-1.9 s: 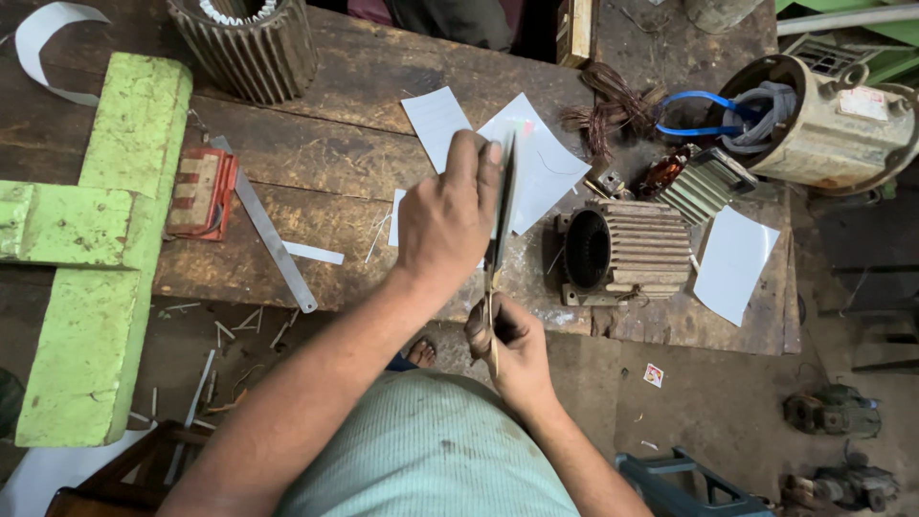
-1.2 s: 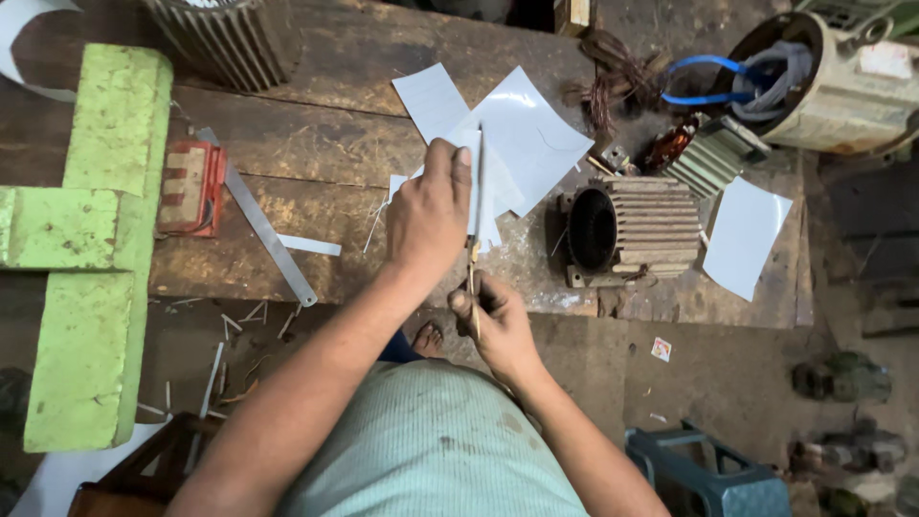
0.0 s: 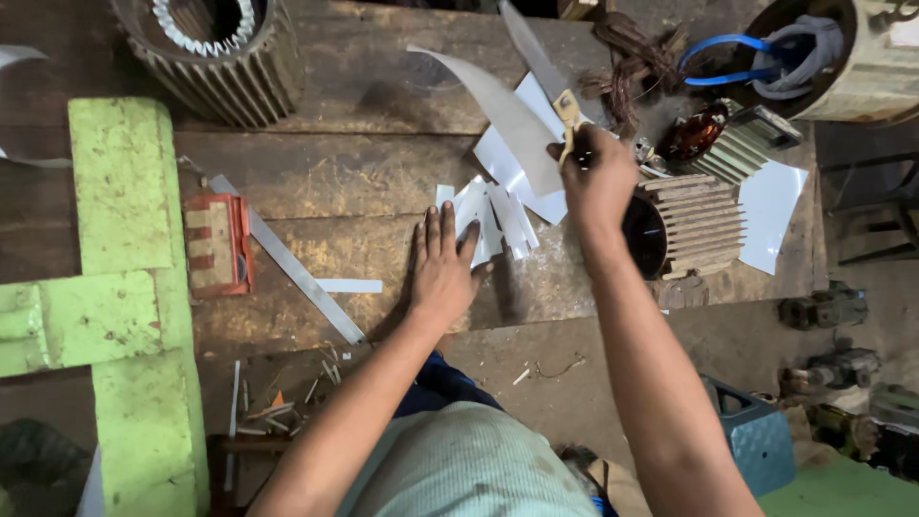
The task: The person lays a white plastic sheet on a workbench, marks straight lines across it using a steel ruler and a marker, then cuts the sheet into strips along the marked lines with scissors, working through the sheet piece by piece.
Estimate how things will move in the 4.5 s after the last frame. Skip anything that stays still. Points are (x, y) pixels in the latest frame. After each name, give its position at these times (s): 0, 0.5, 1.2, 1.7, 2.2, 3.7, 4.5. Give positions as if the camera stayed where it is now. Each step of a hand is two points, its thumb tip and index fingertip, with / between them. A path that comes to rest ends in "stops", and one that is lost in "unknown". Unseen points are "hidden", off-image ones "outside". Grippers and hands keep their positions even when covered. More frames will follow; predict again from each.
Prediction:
large brass-handled scissors: (563, 101) (540, 140) (480, 303) (480, 297) (489, 285) (520, 245) (495, 283)
long white plastic sheet with ruled lines: (503, 115) (401, 205) (157, 252) (152, 250) (215, 260) (316, 222) (265, 209)
left hand: (493, 263)/(475, 214) (492, 277)/(484, 243) (428, 188)/(411, 161) (429, 185)/(411, 164) (449, 208)/(430, 187) (461, 224)/(442, 204) (465, 181)/(449, 159)
right hand: (552, 144)/(574, 130) (536, 218)/(542, 200) (468, 388)/(473, 371) (465, 378)/(473, 367) (473, 367)/(480, 361) (490, 319)/(493, 328) (475, 365)/(483, 358)

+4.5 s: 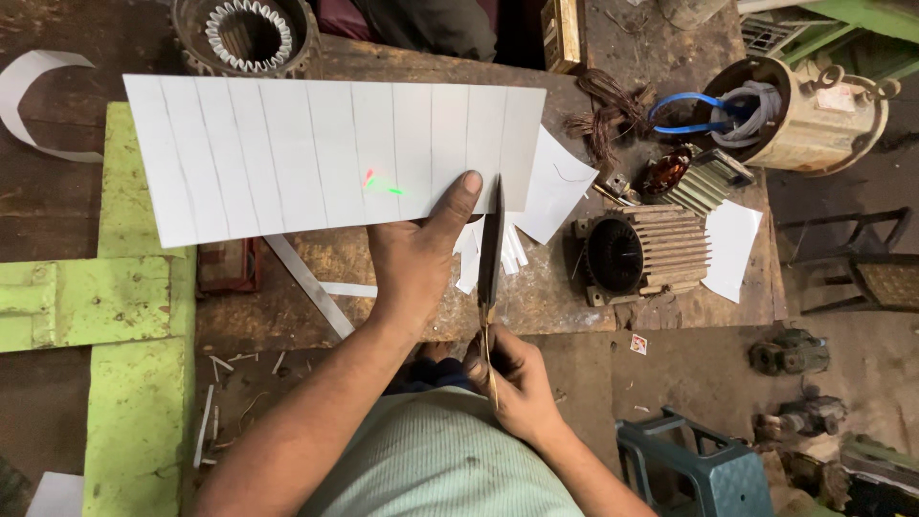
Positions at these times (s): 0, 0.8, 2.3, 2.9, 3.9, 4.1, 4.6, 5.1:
large brass-handled scissors: (488, 292) (501, 283) (493, 295) (496, 296) (511, 269) (516, 267) (527, 271) (520, 288)
long white plastic sheet with ruled lines: (337, 155) (376, 165) (366, 164) (377, 164) (405, 179) (414, 165) (413, 170) (442, 160)
left hand: (471, 185)/(455, 169) (475, 206)/(466, 216) (475, 190)/(454, 182) (482, 200)/(467, 204) (488, 233)/(479, 226) (460, 215)/(457, 216) (477, 200)/(463, 190) (522, 189)/(506, 189)
right hand: (468, 367)/(474, 365) (473, 353)/(481, 359) (473, 370)/(472, 361) (472, 367)/(478, 366) (480, 335)/(484, 343) (486, 327)/(490, 340) (512, 329)/(501, 332) (514, 359)/(504, 352)

